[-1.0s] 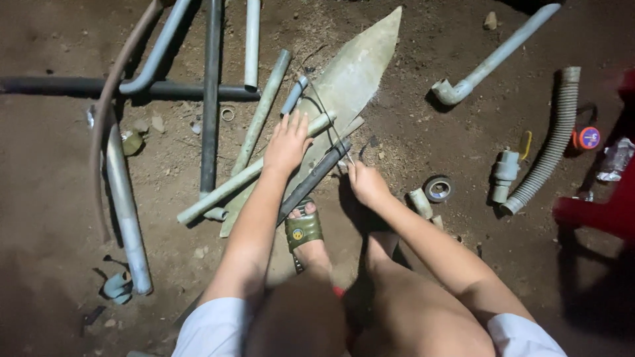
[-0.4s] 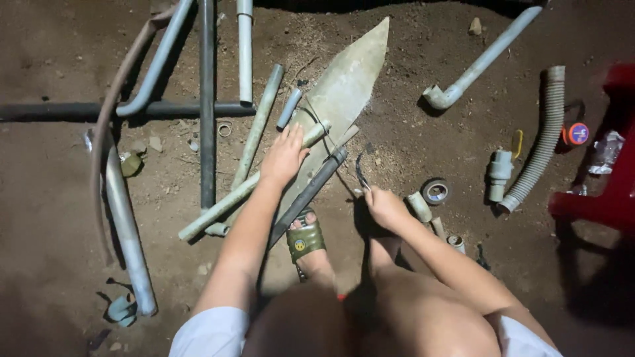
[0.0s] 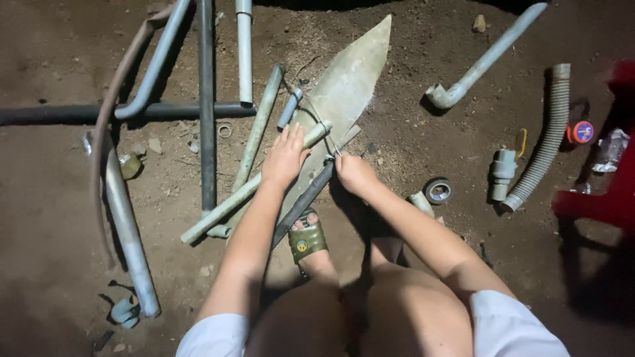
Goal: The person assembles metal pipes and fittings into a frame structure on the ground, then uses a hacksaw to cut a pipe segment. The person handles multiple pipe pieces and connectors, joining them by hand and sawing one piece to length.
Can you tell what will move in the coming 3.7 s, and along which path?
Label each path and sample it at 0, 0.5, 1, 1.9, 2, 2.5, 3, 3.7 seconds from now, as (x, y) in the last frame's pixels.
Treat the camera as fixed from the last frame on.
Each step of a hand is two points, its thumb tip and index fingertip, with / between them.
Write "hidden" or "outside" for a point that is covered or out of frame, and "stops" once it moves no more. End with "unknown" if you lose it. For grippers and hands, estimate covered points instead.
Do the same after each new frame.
hacksaw with thin metal frame: (319, 121) (326, 136) (321, 119) (329, 148) (321, 142) (346, 136) (334, 119) (335, 130)
long pale green pipe: (256, 182) (255, 182) (255, 174) (254, 178) (244, 189) (269, 181) stops
left hand: (310, 151)/(301, 127) (308, 149)/(301, 124) (307, 147)/(300, 123) (302, 141)/(296, 119) (292, 140)/(284, 120) (318, 142)/(309, 122) (322, 140)/(308, 117) (318, 140)/(307, 118)
right hand: (339, 158)/(344, 169) (353, 178)/(356, 187) (346, 164)/(350, 174) (355, 188)/(360, 198) (351, 179)/(356, 189) (385, 187)/(388, 194) (360, 160)/(364, 167) (368, 167)/(370, 177)

